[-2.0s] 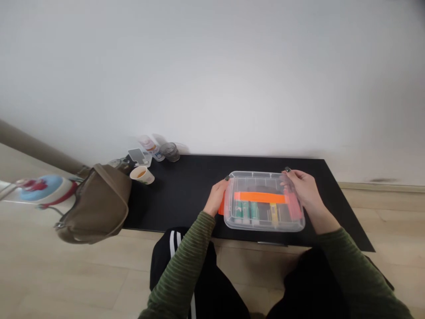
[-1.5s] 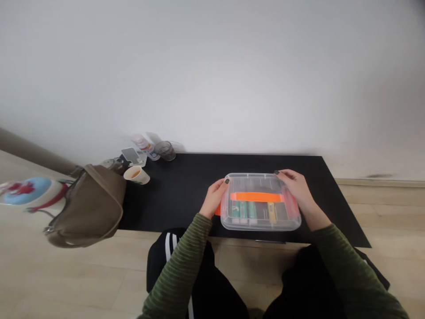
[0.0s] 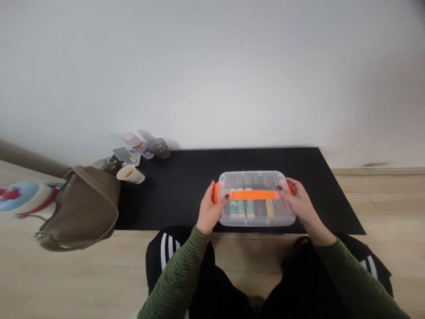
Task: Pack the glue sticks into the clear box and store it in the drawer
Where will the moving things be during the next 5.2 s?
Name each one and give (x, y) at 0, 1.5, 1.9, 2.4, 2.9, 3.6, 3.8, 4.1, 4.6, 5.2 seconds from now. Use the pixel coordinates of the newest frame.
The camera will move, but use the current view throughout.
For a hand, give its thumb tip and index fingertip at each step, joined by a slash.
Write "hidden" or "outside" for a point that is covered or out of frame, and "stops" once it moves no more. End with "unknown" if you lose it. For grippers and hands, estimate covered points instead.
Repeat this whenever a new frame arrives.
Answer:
clear plastic box with orange latches: (254, 202) (256, 202) (256, 203) (256, 203) (257, 205) (260, 211) (262, 214) (264, 217) (260, 228) outside
clear lid with orange handle: (255, 197) (257, 199) (257, 199) (257, 199) (258, 200) (261, 208) (263, 210) (265, 211) (260, 219) outside
white drawer: hidden hidden hidden hidden (268, 236) (269, 231) (270, 240) (272, 250) (290, 303) (290, 303)
green glue stick: (233, 206) (234, 207) (234, 207) (234, 207) (234, 208) (234, 209) (238, 210) (238, 211) (236, 241) (232, 284)
green glue stick: (241, 206) (241, 207) (241, 207) (242, 207) (242, 208) (243, 210) (246, 212) (247, 212) (245, 243) (241, 286)
green glue stick: (250, 206) (250, 207) (250, 207) (251, 208) (251, 209) (253, 212) (256, 212) (257, 214) (255, 244) (251, 287)
yellow glue stick: (270, 208) (270, 209) (269, 209) (271, 210) (273, 213) (278, 219) (282, 221) (284, 223) (283, 234) (263, 298)
left hand: (227, 194)/(214, 180) (226, 193)/(218, 180) (225, 193)/(217, 181) (226, 193)/(218, 181) (229, 193)/(227, 187) (230, 194)/(227, 188) (231, 194)/(228, 190) (232, 195)/(230, 192) (228, 204)/(225, 201) (217, 273)/(215, 253)

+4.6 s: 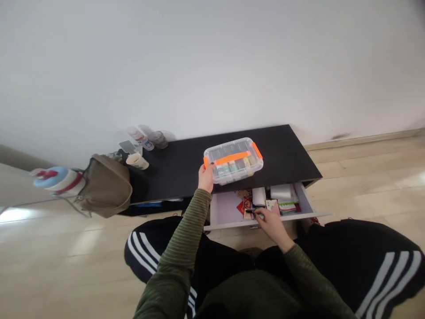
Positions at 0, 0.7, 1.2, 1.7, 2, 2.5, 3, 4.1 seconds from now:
clear plastic box with orange latches: (233, 164) (233, 211) (237, 209) (236, 204) (232, 185) (232, 185) (232, 185) hidden
clear lid with orange handle: (233, 159) (232, 207) (236, 206) (236, 202) (231, 183) (231, 183) (231, 183) hidden
white drawer: (260, 214) (260, 214) (260, 214) (260, 214) (260, 214) (261, 210) (256, 199) (247, 169)
green glue stick: (223, 186) (224, 214) hidden hidden hidden hidden hidden hidden
green glue stick: (229, 186) (230, 213) hidden hidden hidden hidden hidden hidden
green glue stick: (236, 185) (236, 212) hidden hidden hidden hidden hidden hidden
yellow glue stick: (247, 164) (243, 210) (245, 222) hidden hidden hidden hidden hidden
left hand: (215, 164)/(214, 165) (212, 207)/(210, 201) (221, 214)/(220, 211) (222, 212)/(219, 205) (231, 224)/(236, 218) (247, 232)/(249, 237) (243, 208)/(245, 213) (210, 199)/(226, 174)
right hand: (257, 218)/(254, 219) (273, 205)/(265, 209) unknown

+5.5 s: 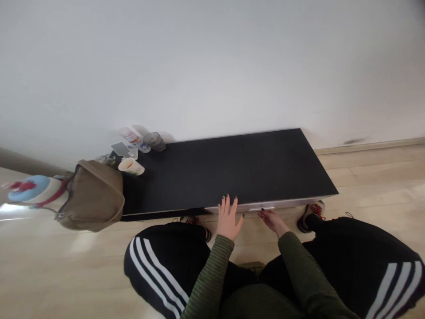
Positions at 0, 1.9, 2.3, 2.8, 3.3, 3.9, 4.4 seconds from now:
clear plastic box with orange latches: hidden (273, 183) (254, 170) (248, 167) (247, 169) (242, 163) (230, 157)
clear lid with orange handle: hidden (273, 178) (255, 165) (247, 163) (247, 166) (291, 134) (285, 147)
white drawer: (260, 206) (262, 221) (258, 206) stops
green glue stick: hidden hidden hidden hidden hidden (225, 170) (217, 167)
green glue stick: hidden hidden hidden hidden hidden (242, 166) (233, 159)
green glue stick: hidden hidden hidden hidden hidden (248, 165) (238, 157)
yellow glue stick: hidden (272, 188) (255, 174) (251, 172) (254, 175) (255, 166) (244, 156)
left hand: (239, 216)/(235, 198) (259, 234)/(264, 233) (222, 172)/(224, 173) (218, 156)/(221, 159) (216, 157)/(220, 161) (210, 157)/(214, 160) (198, 157)/(199, 157)
right hand: (260, 210)/(263, 211) (298, 176)/(299, 177) (278, 159)/(275, 165) (273, 155)/(271, 162) (266, 153)/(264, 146) (319, 133)/(331, 121) (290, 162)/(278, 159)

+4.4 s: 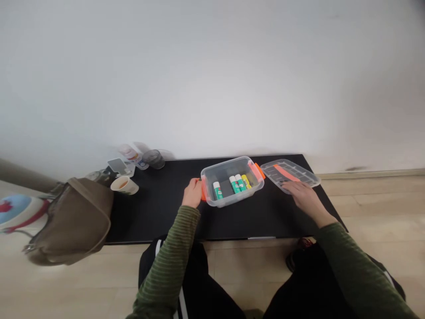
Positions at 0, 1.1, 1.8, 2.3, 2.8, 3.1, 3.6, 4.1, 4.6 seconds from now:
clear plastic box with orange latches: (232, 182) (231, 179) (219, 180) (219, 180) (219, 180) (219, 180) (223, 181) (223, 181) (218, 181)
green glue stick: (217, 191) (215, 189) (208, 190) (208, 190) (208, 190) (208, 190) (208, 190) (210, 193) (234, 212)
green glue stick: (235, 184) (223, 187) (248, 215) (267, 198) (263, 193) hidden hidden hidden (263, 200)
green glue stick: (240, 183) (228, 184) (251, 211) (272, 194) (266, 188) stops
yellow glue stick: (246, 182) hidden (235, 179) (235, 179) (235, 179) (235, 179) (225, 189) (214, 189) (231, 201)
white glue cap: hidden hidden (244, 205) (251, 207) (257, 202) stops
left hand: (198, 181)/(199, 180) (233, 201)/(225, 203) (246, 209)/(243, 199) (252, 208)/(247, 204) (252, 207)/(255, 193) (228, 195)/(234, 188) (196, 185)/(192, 172) (196, 185)/(193, 173) (230, 199)/(231, 195)
right hand: (296, 192)/(282, 188) (223, 192)/(229, 187) (245, 215)/(246, 206) (268, 205)/(272, 197) (264, 195)/(268, 187) (250, 181)/(245, 174) (212, 189)/(220, 186) (214, 195)/(215, 187) (232, 216)/(230, 202)

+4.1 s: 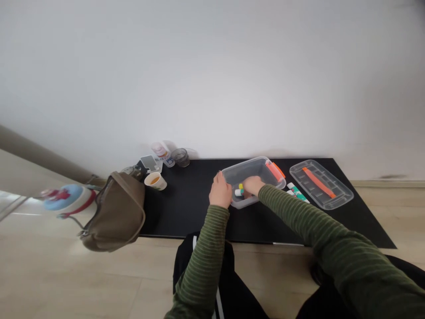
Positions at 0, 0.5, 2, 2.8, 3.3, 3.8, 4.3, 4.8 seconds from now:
green glue stick: (239, 192) (272, 213) (306, 191) (320, 200) stops
yellow glue stick: (242, 189) (268, 202) hidden (316, 195) (316, 195) (316, 195) (310, 191) (307, 191)
yellow glue cap: hidden (263, 198) (286, 209) (286, 209) (286, 209) (286, 209) (283, 208) (281, 210)
white glue cap: hidden hidden (275, 203) (285, 206) (285, 206) hidden hidden hidden
left hand: (226, 184)/(222, 172) (268, 200)/(267, 196) (275, 210)/(277, 201) (324, 255)/(315, 257) (266, 190)/(272, 217) (279, 202)/(277, 210) (282, 212)/(283, 207) (281, 214)/(282, 210)
right hand: (242, 195)/(241, 187) (267, 217)/(263, 203) (304, 195)/(307, 187) (317, 256)/(311, 253) (300, 191)/(302, 220) unknown

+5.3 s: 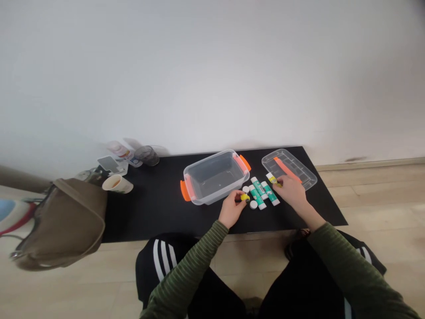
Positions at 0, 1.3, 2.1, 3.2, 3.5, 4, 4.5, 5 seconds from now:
green glue stick: (270, 193) (270, 193) (270, 193) (268, 189) (268, 190) (261, 194) (258, 201) (259, 202)
yellow glue stick: (274, 181) (266, 205) (266, 201) (274, 185) stops
yellow glue cap: (244, 197) (250, 200) (254, 195) (269, 180) stops
white glue cap: (254, 204) (254, 204) (254, 204) (254, 204) (250, 203) (240, 193) (243, 194) (244, 198)
left hand: (247, 201)/(245, 196) (248, 201)/(246, 196) (246, 198)/(246, 193) (255, 210)/(255, 207) (251, 206)/(253, 198) (239, 194)/(240, 191) (241, 195)/(239, 190) (244, 198)/(243, 193)
right hand: (275, 184)/(276, 183) (261, 207)/(257, 200) (267, 201)/(263, 198) (273, 195)/(274, 195) (272, 197)/(275, 197) (267, 201)/(266, 196) (264, 208)/(259, 199) (265, 208)/(259, 199)

